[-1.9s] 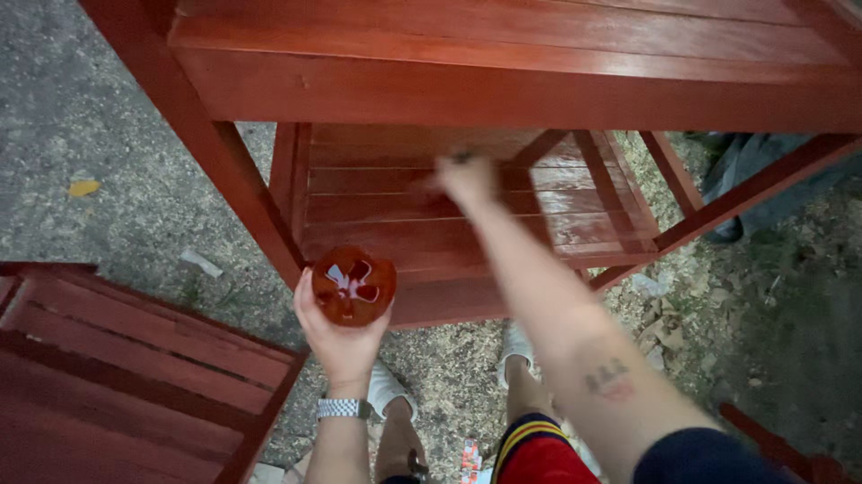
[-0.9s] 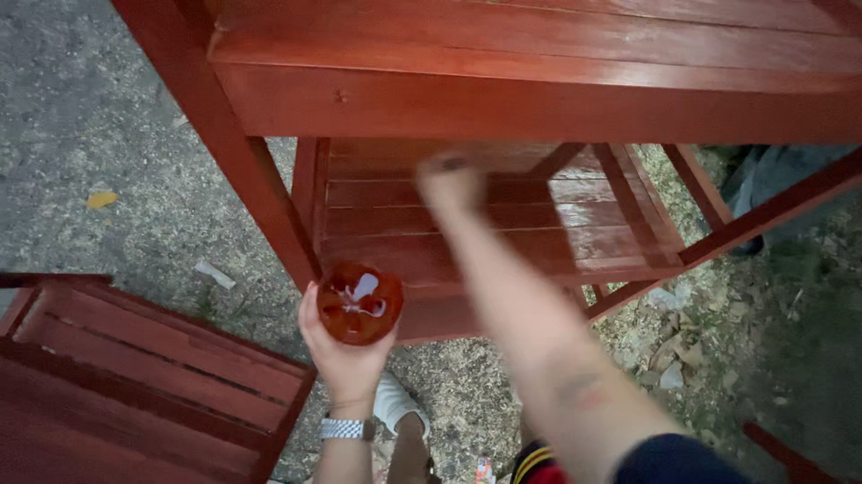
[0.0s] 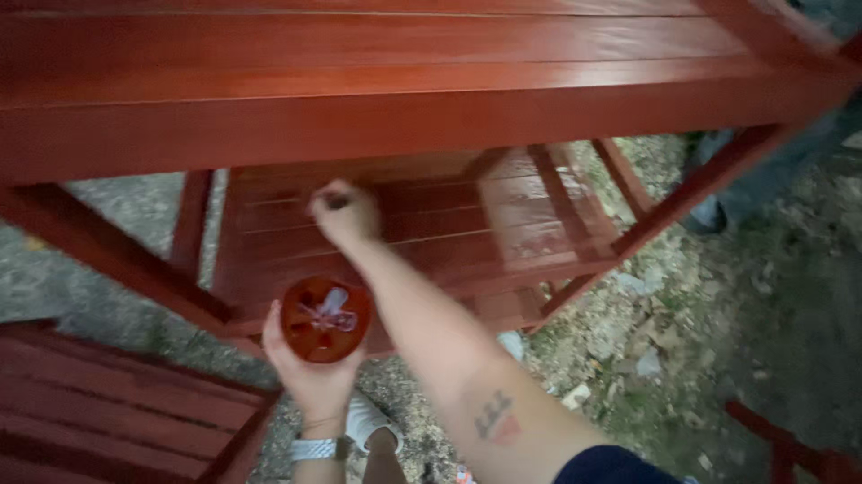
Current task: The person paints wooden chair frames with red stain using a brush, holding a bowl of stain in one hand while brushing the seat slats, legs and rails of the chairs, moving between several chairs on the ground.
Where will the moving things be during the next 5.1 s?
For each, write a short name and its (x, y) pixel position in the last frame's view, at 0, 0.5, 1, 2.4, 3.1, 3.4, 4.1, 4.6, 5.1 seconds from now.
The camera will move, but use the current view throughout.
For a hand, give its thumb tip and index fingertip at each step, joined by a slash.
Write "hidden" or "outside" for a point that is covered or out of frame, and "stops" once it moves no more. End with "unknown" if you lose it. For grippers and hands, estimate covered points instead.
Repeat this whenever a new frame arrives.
plastic bowl of red stain: (325, 320) (356, 310) (405, 291) (482, 398) (531, 348) (549, 277) (579, 265) (600, 309) (622, 281)
paintbrush with orange and black handle: (330, 203) (548, 193) (560, 254) (644, 203) (753, 186) (655, 112) (604, 94) (607, 171) (592, 176)
left hand: (361, 330)/(275, 305) (394, 326)/(314, 289) (439, 307)/(371, 272) (518, 403)/(450, 396) (563, 364)/(490, 342) (580, 293)/(508, 272) (613, 271)/(540, 264) (638, 312)/(575, 300) (651, 274)/(596, 285)
right hand: (323, 195)/(329, 195) (547, 182)/(553, 179) (552, 247)/(553, 248) (619, 228)/(630, 227) (768, 167)/(775, 158) (669, 101)/(662, 95) (583, 112)/(577, 108) (611, 157)/(612, 158) (591, 181)/(589, 182)

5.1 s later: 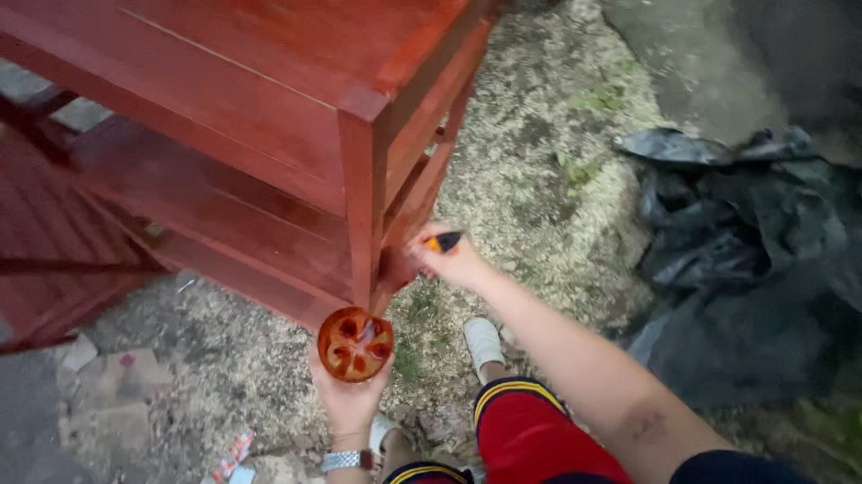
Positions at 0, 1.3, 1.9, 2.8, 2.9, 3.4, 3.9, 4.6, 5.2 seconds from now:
plastic bowl of red stain: (356, 344) (382, 350) (343, 373) (287, 391) (283, 390) (295, 368) (347, 292) (318, 345) (338, 323)
paintbrush with orange and black handle: (419, 251) (416, 226) (417, 287) (399, 291) (402, 257) (470, 158) (436, 198) (392, 218) (411, 225)
left hand: (391, 357)/(328, 330) (420, 356)/(350, 348) (386, 368)/(312, 373) (335, 394)/(258, 384) (332, 396)/(260, 385) (339, 378)/(262, 358) (388, 297)/(301, 286) (370, 329)/(289, 349) (390, 309)/(309, 324)
right hand: (414, 255)/(415, 255) (402, 229)/(403, 234) (433, 274)/(430, 277) (405, 274)/(405, 273) (414, 247)/(413, 248) (468, 168)/(465, 155) (436, 203)/(427, 194) (407, 235)/(398, 231) (414, 232)/(408, 231)

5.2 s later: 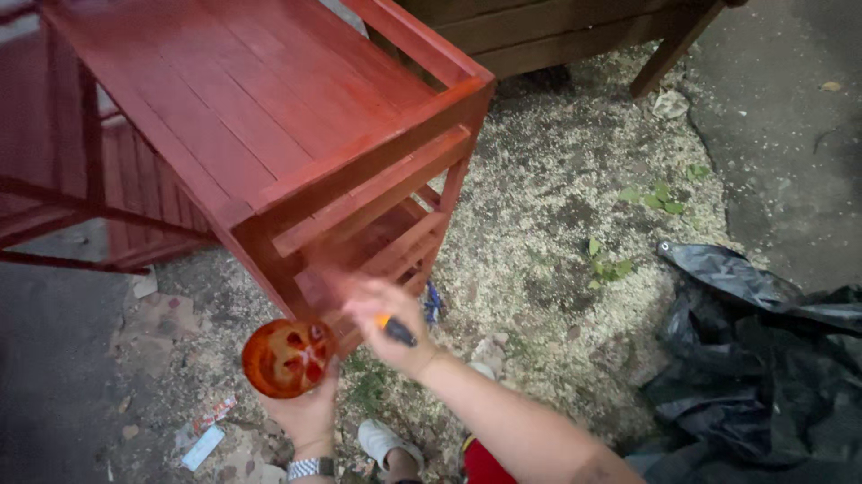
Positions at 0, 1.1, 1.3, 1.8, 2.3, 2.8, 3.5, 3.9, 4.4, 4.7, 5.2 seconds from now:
plastic bowl of red stain: (288, 358) (300, 405) (302, 406) (338, 358) (350, 375) (346, 377) (357, 358) (353, 369) (370, 346) stops
paintbrush with orange and black handle: (360, 298) (416, 264) (460, 218) (409, 263) (403, 282) (442, 231) (378, 273) (424, 255) (431, 220) (450, 206) (453, 207)
left hand: (337, 360)/(266, 351) (337, 409)/(273, 399) (339, 411)/(275, 398) (373, 368)/(310, 347) (384, 385)/(326, 365) (379, 385)/(321, 368) (391, 369)/(334, 345) (386, 379)/(327, 358) (402, 360)/(346, 334) stops
right hand: (361, 305)/(354, 303) (417, 252)/(416, 252) (452, 212)/(452, 210) (419, 248)/(415, 253) (404, 266)/(404, 273) (445, 220)/(444, 225) (388, 258)/(389, 268) (425, 238)/(427, 252) (427, 233)/(423, 225) (443, 221)/(443, 213) (449, 207)/(446, 200)

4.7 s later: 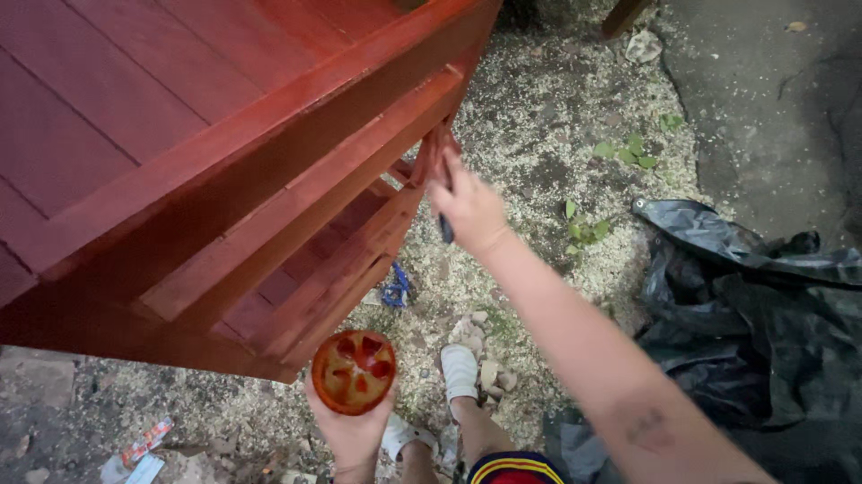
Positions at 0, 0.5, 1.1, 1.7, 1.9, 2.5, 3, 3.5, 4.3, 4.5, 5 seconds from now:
plastic bowl of red stain: (353, 372) (352, 371) (355, 365) (349, 373) (349, 374) (351, 378) (355, 382) (323, 387) (334, 383) (335, 381) (335, 393)
paintbrush with orange and black handle: (443, 181) (447, 183) (444, 186) (436, 200) (440, 199) (421, 223) (406, 202) (383, 260) (473, 203) (426, 238) (446, 245)
left hand: (395, 386)/(323, 360) (393, 384)/(323, 361) (397, 379)/(326, 352) (392, 387)/(316, 364) (389, 392)/(309, 367) (393, 392)/(318, 363) (395, 393)/(325, 366) (370, 391)/(296, 377) (377, 395)/(306, 374) (376, 390)/(309, 368) (372, 409)/(307, 377)
right hand: (434, 202)/(434, 191) (441, 183)/(438, 174) (441, 199)/(439, 193) (436, 203)/(436, 200) (449, 186)/(444, 193) (412, 235)/(406, 222) (402, 219)/(395, 209) (384, 267)/(379, 260) (493, 210)/(486, 206) (442, 222)/(436, 223) (443, 241)/(444, 230)

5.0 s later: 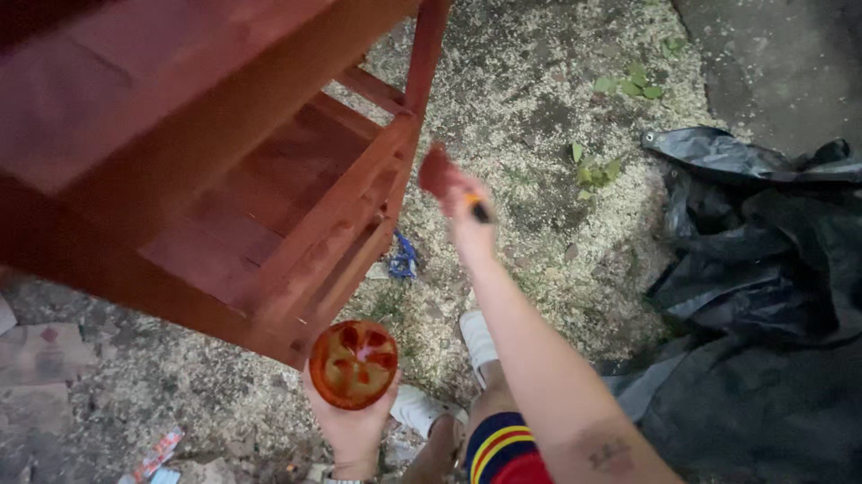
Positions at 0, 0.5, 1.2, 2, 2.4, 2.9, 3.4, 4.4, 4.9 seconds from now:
plastic bowl of red stain: (353, 364) (352, 339) (347, 306) (340, 335) (337, 340) (345, 355) (328, 366) (286, 422) (287, 421)
paintbrush with orange and black handle: (455, 190) (400, 188) (417, 164) (417, 164) (429, 162) (427, 171) (427, 163) (366, 236) (404, 301)
left hand: (397, 378)/(318, 351) (394, 346)/(326, 326) (392, 315)/(315, 296) (386, 347)/(307, 326) (382, 354)/(305, 332) (387, 369)/(313, 345) (374, 376)/(299, 359) (339, 411)/(245, 432) (335, 413)/(232, 438)
right hand: (452, 185)/(451, 172) (405, 195)/(395, 183) (427, 183)/(408, 165) (413, 181)/(405, 169) (421, 161)/(419, 156) (428, 168)/(433, 168) (425, 145)/(428, 147) (362, 237)/(362, 243) (412, 287)/(417, 294)

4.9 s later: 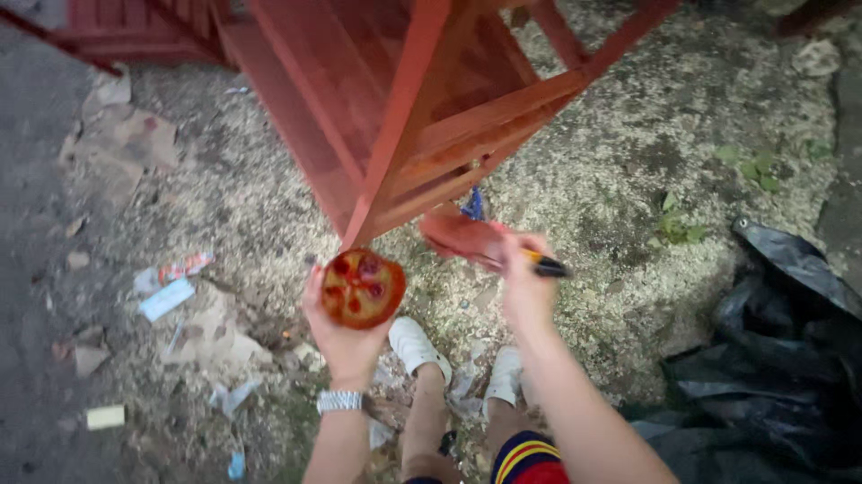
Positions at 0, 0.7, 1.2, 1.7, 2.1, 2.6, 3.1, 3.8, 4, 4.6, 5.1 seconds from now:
plastic bowl of red stain: (361, 288) (417, 292) (418, 296) (412, 288) (402, 273) (446, 235) (419, 250) (388, 276) (401, 273) (358, 292) (307, 324)
paintbrush with orange and black handle: (492, 247) (433, 319) (438, 301) (461, 299) (459, 300) (517, 247) (525, 195) (550, 159) (498, 195) (435, 233) (378, 260)
left hand: (396, 304)/(320, 275) (424, 304)/(393, 277) (438, 315)/(388, 281) (430, 312)/(378, 264) (422, 303)/(369, 250) (474, 252)/(415, 222) (454, 259)/(390, 249) (427, 284)/(361, 271) (440, 281)/(372, 267) (403, 295)/(330, 292) (353, 318)/(274, 332)
right hand: (506, 239)/(505, 247) (436, 367)/(441, 320) (474, 319)/(469, 310) (474, 308)/(480, 316) (479, 315)/(476, 319) (529, 269)/(524, 250) (522, 208)/(520, 203) (542, 168)/(540, 162) (505, 206)/(503, 201) (457, 251)/(454, 233) (386, 279)/(384, 255)

